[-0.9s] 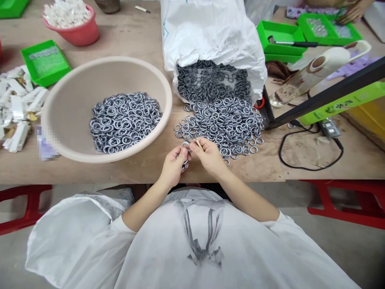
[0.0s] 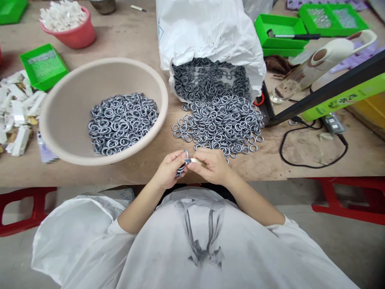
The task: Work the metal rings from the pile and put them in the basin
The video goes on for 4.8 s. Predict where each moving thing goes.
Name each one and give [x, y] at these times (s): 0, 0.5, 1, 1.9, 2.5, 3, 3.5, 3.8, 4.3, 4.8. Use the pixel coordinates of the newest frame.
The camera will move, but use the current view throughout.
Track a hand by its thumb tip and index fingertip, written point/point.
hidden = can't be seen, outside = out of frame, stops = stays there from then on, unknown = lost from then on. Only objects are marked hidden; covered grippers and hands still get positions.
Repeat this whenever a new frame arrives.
small white-handled knife: [192, 161] [192, 147] [192, 136] [192, 159] [190, 143] [189, 133] [195, 150] [192, 157] [184, 144] [178, 135]
handful of metal rings: [181, 168] [184, 180] [167, 166] [180, 164] [176, 174] [166, 166] [183, 165] [180, 167] [186, 179] [166, 167]
left hand: [191, 154]/[185, 163] [193, 168]/[188, 179] [173, 152]/[174, 157] [187, 151]/[185, 157] [183, 161]/[179, 168] [171, 151]/[172, 153] [188, 152]/[189, 159] [187, 152]/[185, 160] [193, 167]/[188, 177] [170, 153]/[169, 160]
right hand: [187, 163]/[198, 169] [192, 143]/[198, 154] [187, 140]/[188, 142] [187, 162]/[194, 166] [186, 141]/[192, 152] [180, 137]/[183, 138] [186, 155]/[184, 150] [188, 159]/[194, 165] [189, 140]/[195, 151] [172, 140]/[176, 142]

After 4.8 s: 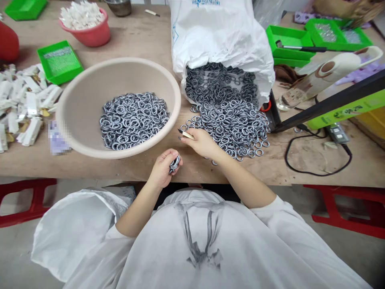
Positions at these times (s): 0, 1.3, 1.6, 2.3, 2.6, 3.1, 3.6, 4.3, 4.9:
small white-handled knife: [186, 135] [200, 160] [201, 152] [204, 136] [214, 156] [219, 153] [203, 160] [199, 161] [198, 131]
handful of metal rings: [174, 165] [187, 166] [182, 172] hidden hidden hidden hidden hidden hidden
handful of metal rings: hidden hidden hidden hidden [201, 153] [204, 159] [198, 156] [195, 158] [181, 154]
left hand: [180, 151]/[178, 158] [195, 157]/[189, 162] [191, 163]/[187, 172] [164, 138]/[165, 142] [203, 145]/[200, 157] [206, 149]/[200, 163] [200, 146]/[196, 160] [195, 148]/[192, 162] [182, 147]/[184, 147]
right hand: [181, 139]/[184, 142] [192, 164]/[205, 169] [203, 137]/[208, 148] [192, 136]/[190, 139] [202, 158]/[202, 155] [209, 154]/[204, 155] [200, 163]/[207, 169] [196, 161]/[205, 169] [196, 133]/[196, 134]

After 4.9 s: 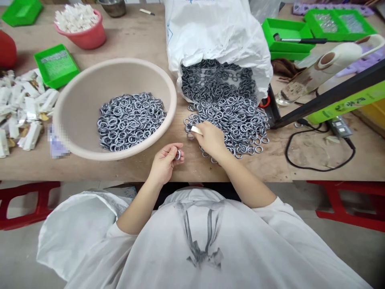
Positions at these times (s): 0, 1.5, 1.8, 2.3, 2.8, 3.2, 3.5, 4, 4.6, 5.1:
small white-handled knife: [196, 130] hidden [182, 156] [202, 151] [199, 154] [193, 156] [195, 144] [197, 126] [201, 148] [201, 141]
handful of metal rings: [178, 154] [193, 163] [165, 157] [190, 151] [188, 154] [188, 153] [189, 163] [174, 158] [191, 149] [191, 155]
left hand: [179, 146]/[181, 146] [194, 156]/[188, 169] [167, 154]/[168, 147] [191, 149]/[190, 159] [190, 144]/[188, 157] [192, 146]/[186, 158] [190, 155]/[185, 167] [179, 149]/[182, 149] [190, 144]/[190, 153] [192, 145]/[190, 159]
right hand: [193, 132]/[193, 133] [200, 139]/[201, 149] [178, 161]/[182, 155] [190, 152]/[195, 151] [194, 157]/[197, 158] [188, 159]/[197, 165] [200, 131]/[205, 143] [191, 129]/[193, 132] [191, 153]/[196, 145] [200, 145]/[198, 151]

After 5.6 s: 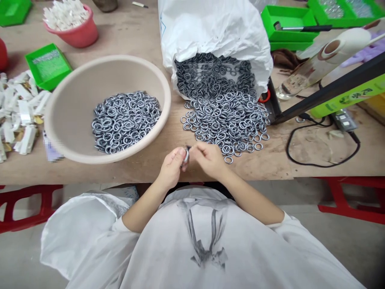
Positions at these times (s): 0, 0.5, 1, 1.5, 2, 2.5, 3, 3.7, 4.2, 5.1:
small white-handled knife: [190, 148] [187, 124] [198, 146] [193, 154] [184, 128] [197, 146] [196, 150] [194, 162] [228, 151] [274, 136]
handful of metal rings: [186, 157] [177, 160] [187, 152] [184, 157] [172, 161] [184, 162] [188, 167] [188, 159] hidden hidden
left hand: [187, 152]/[187, 164] [179, 152]/[183, 150] [191, 147]/[189, 155] [186, 149]/[184, 159] [175, 153]/[178, 151] [187, 150]/[190, 160] [194, 157]/[192, 163] [190, 158]/[188, 166] [126, 129]/[134, 114] [189, 166]/[190, 148]
right hand: [191, 146]/[195, 157] [187, 126]/[188, 124] [187, 147]/[190, 147] [184, 158]/[198, 165] [186, 130]/[187, 127] [186, 148]/[189, 152] [187, 156]/[189, 154] [189, 166]/[204, 170] [243, 128]/[239, 139] [268, 132]/[266, 136]

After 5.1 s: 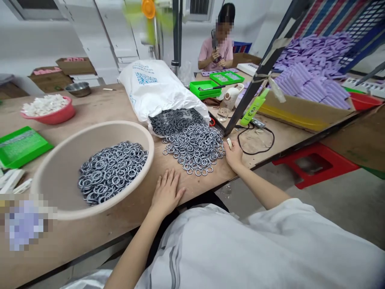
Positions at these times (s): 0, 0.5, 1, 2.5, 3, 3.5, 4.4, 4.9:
small white-handled knife: [230, 144] [225, 145] [215, 152] hidden [227, 153] [226, 154] [215, 164] [206, 172]
handful of metal rings: hidden hidden hidden hidden hidden hidden [182, 169] [195, 173]
left hand: [183, 188]/[179, 173] [203, 181]/[196, 159] [209, 163]/[205, 152] [190, 168]/[189, 161] [186, 165]/[186, 157] [177, 163]/[182, 165] [190, 167]/[186, 168] [200, 173]/[202, 175]
right hand: [225, 143]/[226, 145] [222, 144]/[222, 145] [213, 153]/[211, 152] [224, 142]/[219, 145] [230, 142]/[222, 144] [227, 143]/[221, 146] [229, 143]/[224, 137] [199, 176]/[196, 172]

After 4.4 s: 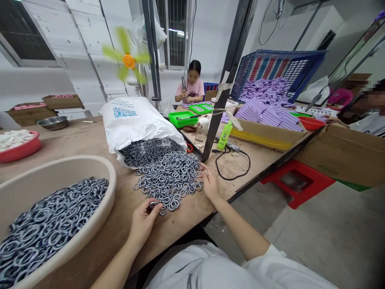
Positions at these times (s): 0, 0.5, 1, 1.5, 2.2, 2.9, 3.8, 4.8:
small white-handled knife: [188, 197] [176, 210] [177, 208] [172, 212] [167, 220] [174, 197] [164, 213] [167, 225]
handful of metal rings: [152, 206] [165, 211] [164, 215] [164, 216] [161, 220] [157, 222] [158, 232] [161, 228]
left hand: [162, 203]/[159, 204] [170, 212]/[174, 213] [162, 213]/[164, 213] [164, 213]/[170, 224] [159, 214]/[162, 227] [157, 216]/[162, 227] [157, 214]/[161, 226] [160, 215]/[164, 229]
right hand: [203, 170]/[200, 164] [167, 217]/[165, 211] [165, 217]/[168, 211] [161, 220]/[163, 212] [164, 226]/[171, 228] [167, 201]/[172, 202] [154, 222]/[156, 213] [166, 231]/[170, 236]

